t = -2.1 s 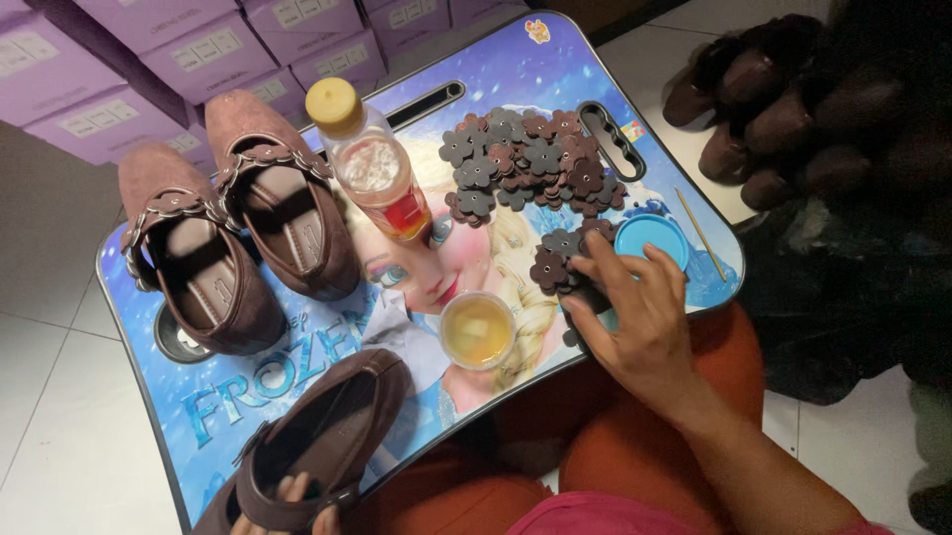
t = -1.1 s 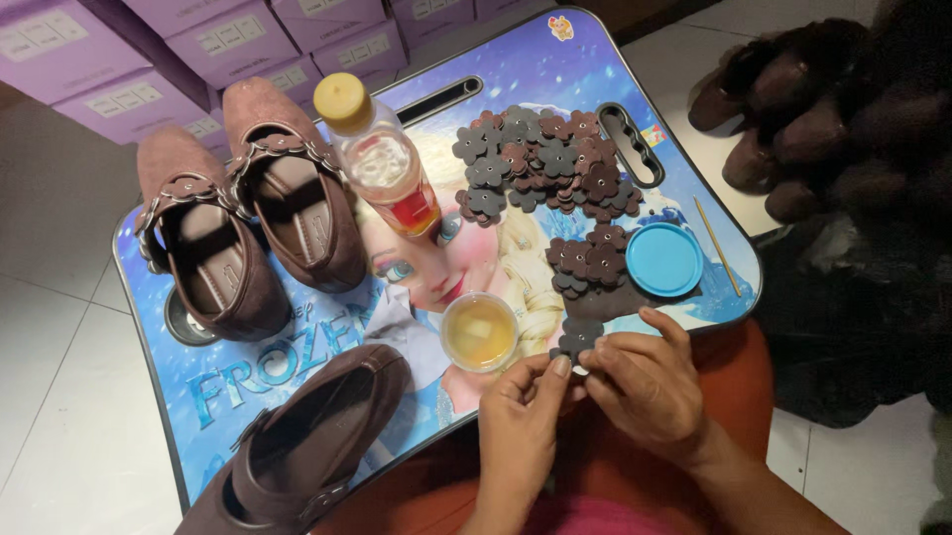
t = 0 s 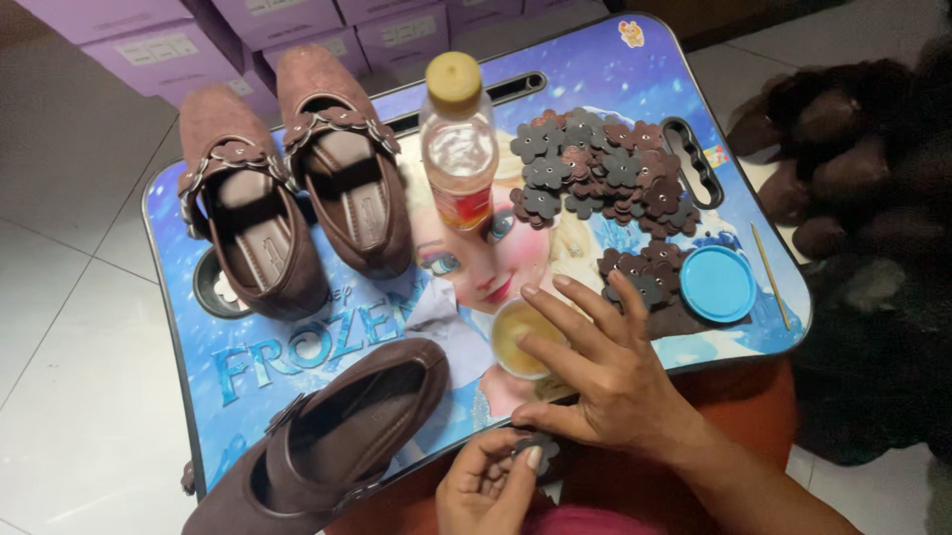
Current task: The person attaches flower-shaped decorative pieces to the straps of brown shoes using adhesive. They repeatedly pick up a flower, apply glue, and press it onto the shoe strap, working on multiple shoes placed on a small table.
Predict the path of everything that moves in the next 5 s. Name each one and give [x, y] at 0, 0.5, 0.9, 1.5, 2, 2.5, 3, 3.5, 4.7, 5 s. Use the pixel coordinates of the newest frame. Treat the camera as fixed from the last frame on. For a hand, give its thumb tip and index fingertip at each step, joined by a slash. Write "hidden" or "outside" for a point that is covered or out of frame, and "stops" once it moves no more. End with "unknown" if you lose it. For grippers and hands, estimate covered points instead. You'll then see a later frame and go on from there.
brown strapped shoe: [327, 438] [327, 438] [327, 438] [327, 438] [327, 438] [327, 438] [327, 438] [323, 441] [312, 449] [294, 461]
brown and gray flower cutout: [534, 450] [492, 437] [504, 445] [530, 469] [521, 482] outside outside outside outside outside
left hand: [533, 457]/[525, 438] [509, 439]/[496, 410] [513, 446]/[499, 401] [525, 457]/[514, 409] [520, 458]/[512, 414] [523, 485]/[523, 432] [340, 519]/[333, 486] [327, 481]/[283, 420] [343, 469]/[301, 420] [334, 474]/[274, 414]
right hand: [515, 418]/[527, 341] [530, 426]/[564, 367] [585, 466]/[564, 436] [590, 469]/[561, 445] [592, 486]/[555, 461] [564, 497]/[556, 458] [457, 457]/[422, 375] [385, 437]/[349, 347] [381, 435]/[339, 339] [382, 433]/[342, 338]

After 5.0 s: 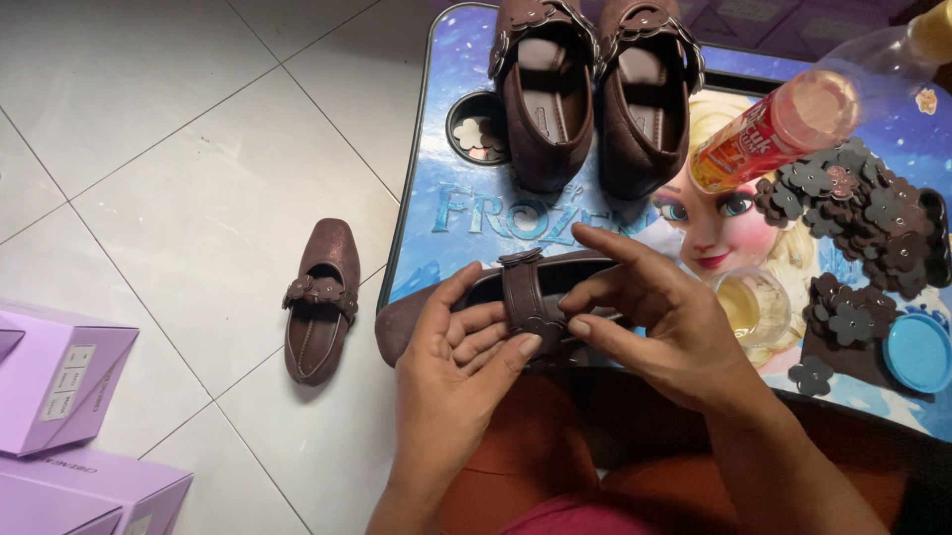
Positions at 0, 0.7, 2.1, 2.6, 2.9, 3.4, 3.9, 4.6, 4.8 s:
brown strapped shoe: [518, 309] [531, 313] [535, 309] [454, 312] [428, 302] [503, 317] stops
brown and gray flower cutout: [541, 333] [554, 341] [574, 322] [437, 350] [453, 349] [488, 348] [537, 347] stops
brown and gray flower cutout: [849, 322] [849, 322] [849, 322] [849, 322] [849, 322] [820, 411] [741, 463] [605, 398] [614, 399]
left hand: [527, 341]/[478, 268] [541, 369]/[486, 279] [505, 337]/[453, 273] [398, 339]/[362, 289] [385, 314]/[363, 285] [611, 405]/[613, 391] [697, 458]/[713, 450] [603, 407]/[597, 371] [605, 405]/[596, 364]
right hand: [579, 330]/[581, 231] [577, 371]/[566, 272] [695, 449]/[704, 394] [811, 409]/[858, 371] [839, 355]/[941, 308] [781, 423]/[904, 435] [722, 465]/[840, 469] [696, 366]/[730, 329] [708, 387]/[747, 357]

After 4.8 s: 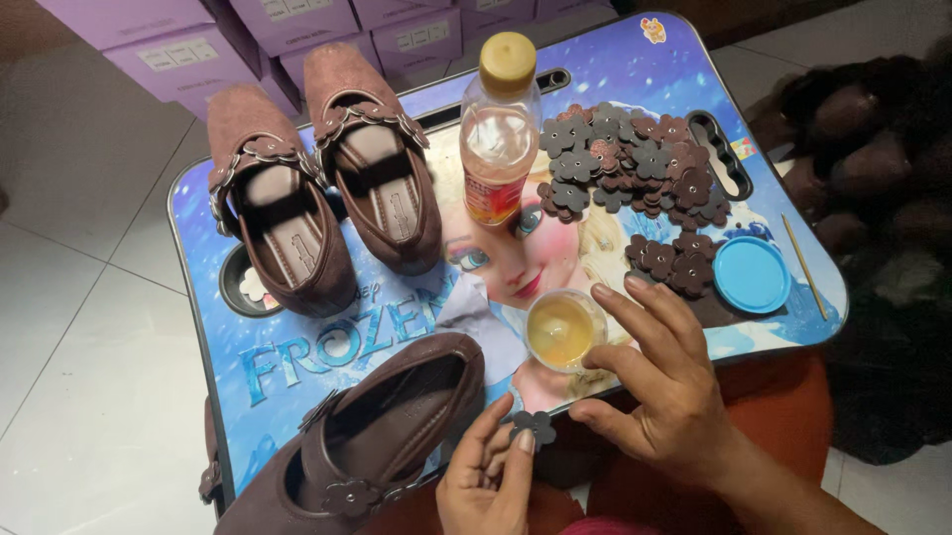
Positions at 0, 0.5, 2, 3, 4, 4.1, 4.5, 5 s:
brown strapped shoe: [361, 437] [361, 437] [361, 437] [384, 424] [400, 458] [402, 458] [404, 459] [411, 450]
brown and gray flower cutout: [350, 495] [350, 495] [350, 495] [364, 496] [373, 458] [373, 457] [378, 455] [391, 448]
brown and gray flower cutout: [533, 431] [555, 439] [555, 518] [438, 454] [434, 488] stops
left hand: [529, 440]/[506, 401] [538, 454]/[510, 399] [532, 498]/[506, 414] [353, 436]/[315, 379] [393, 495]/[349, 423] [396, 498]/[351, 423] [399, 492]/[353, 421] [440, 496]/[361, 416]
right hand: [568, 410]/[593, 358] [601, 462]/[581, 436] [584, 500]/[572, 451] [467, 437]/[441, 328] [465, 473]/[440, 362] [467, 473]/[444, 364] stops

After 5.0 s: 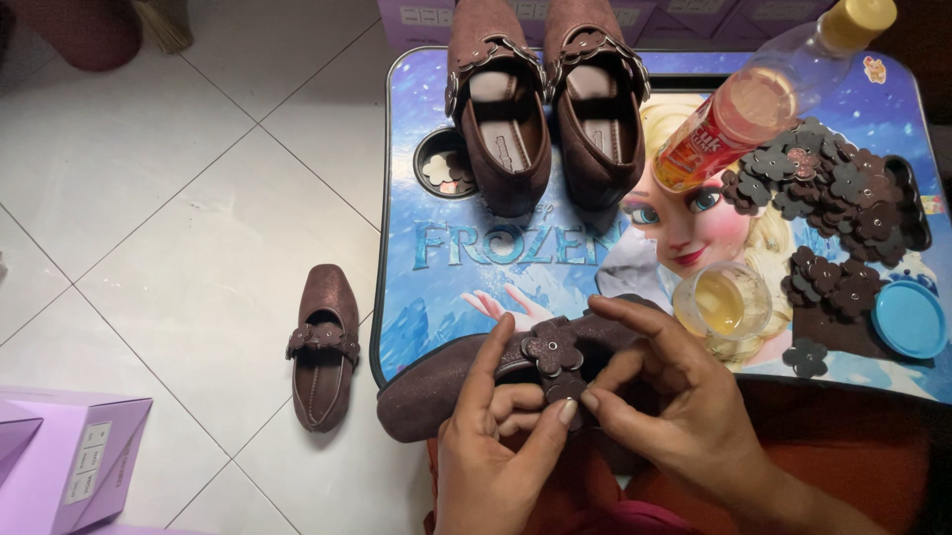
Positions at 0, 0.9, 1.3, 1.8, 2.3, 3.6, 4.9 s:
brown strapped shoe: [528, 369] [534, 368] [533, 340] [537, 338] [536, 340] [234, 372] [259, 362]
brown and gray flower cutout: [552, 346] [547, 343] [539, 317] hidden hidden hidden hidden
brown and gray flower cutout: [567, 397] [564, 398] [540, 357] [543, 372] [543, 370] hidden hidden
left hand: [564, 409]/[501, 320] [552, 388]/[515, 330] [532, 306]/[515, 271] [541, 307]/[505, 262] [535, 296]/[511, 262] [214, 363]/[168, 293] [270, 304]/[261, 294]
right hand: [593, 403]/[599, 304] [597, 437]/[614, 331] [543, 385]/[571, 254] [543, 415]/[568, 266] [555, 419]/[554, 293] [675, 409]/[716, 371] [600, 428]/[584, 403]

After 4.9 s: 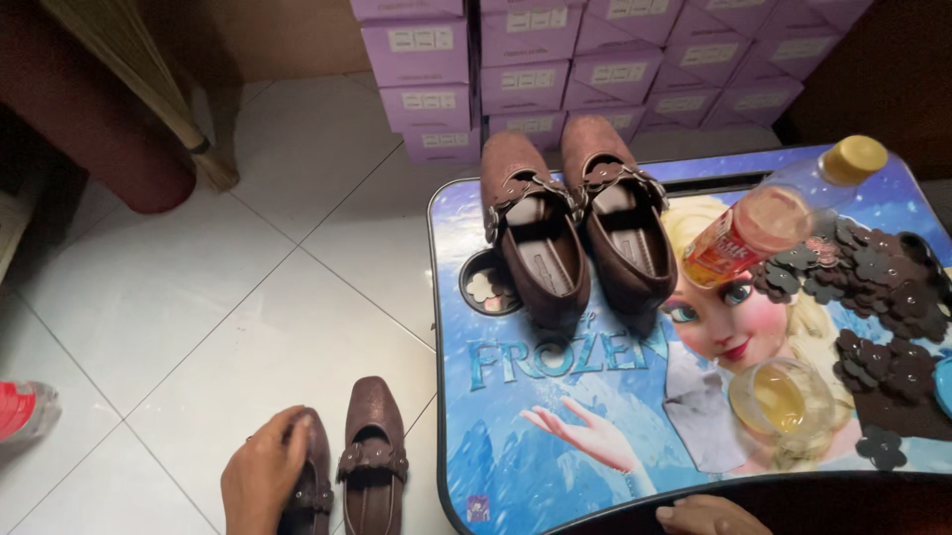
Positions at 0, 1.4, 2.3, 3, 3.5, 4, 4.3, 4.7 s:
brown strapped shoe: [302, 483] hidden [357, 433] stops
round blue lid: outside outside outside outside [842, 428] [812, 409] [822, 407] [810, 418]
small clear glue cup: [779, 400] [779, 400] [779, 400] [784, 417] [793, 409] [792, 419] [805, 418] [810, 421]
left hand: [315, 421]/[305, 410] [421, 251]/[405, 240] [596, 369]/[561, 324] [766, 462]/[701, 355] [774, 463]/[714, 352] [793, 466]/[726, 355] [800, 466]/[735, 354] [778, 454]/[735, 350]
right hand: [666, 527]/[643, 499] [944, 463]/outside [898, 449]/outside outside [831, 421]/[879, 351] [782, 392]/[811, 334] [804, 411]/[826, 344] [787, 466]/[812, 425]

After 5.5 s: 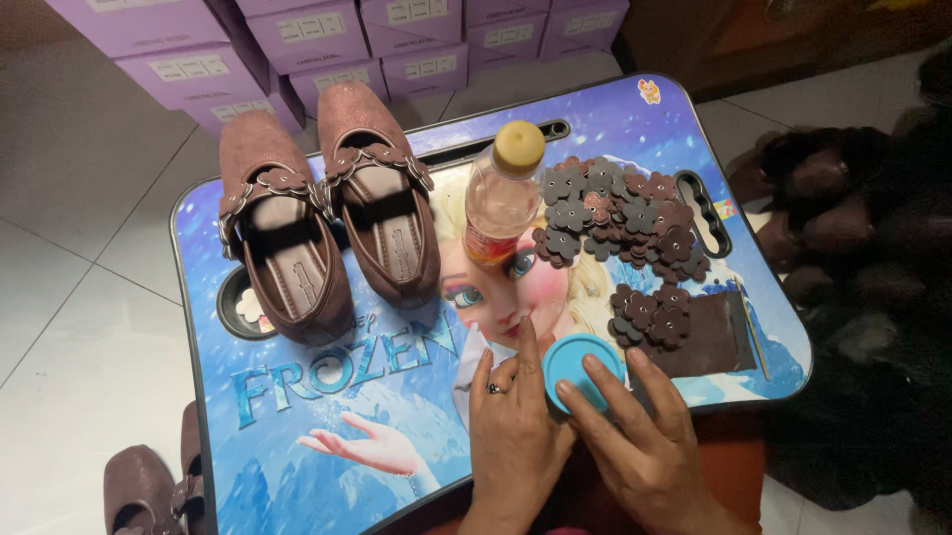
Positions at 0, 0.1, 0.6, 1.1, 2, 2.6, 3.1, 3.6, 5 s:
round blue lid: [583, 374] [583, 374] [578, 374] [574, 374] [576, 376] [575, 373] [576, 373] [571, 370] [553, 356]
small clear glue cup: [579, 380] [578, 380] [573, 380] [570, 381] [573, 383] [572, 380] [574, 380] [568, 379] [552, 365]
left hand: [575, 412]/[521, 318] [574, 411]/[520, 318] [578, 417]/[529, 325] [583, 416]/[528, 323] [575, 421]/[538, 336] [570, 421]/[539, 333] [571, 413]/[540, 332] [577, 413]/[533, 328] [576, 396]/[498, 323]
right hand: [580, 419]/[565, 388] [582, 420]/[571, 398] [579, 416]/[602, 367] [646, 437]/[629, 387] [587, 423]/[591, 361] [584, 424]/[564, 379] [588, 427]/[584, 402] [609, 428]/[592, 399] [651, 411]/[629, 400]

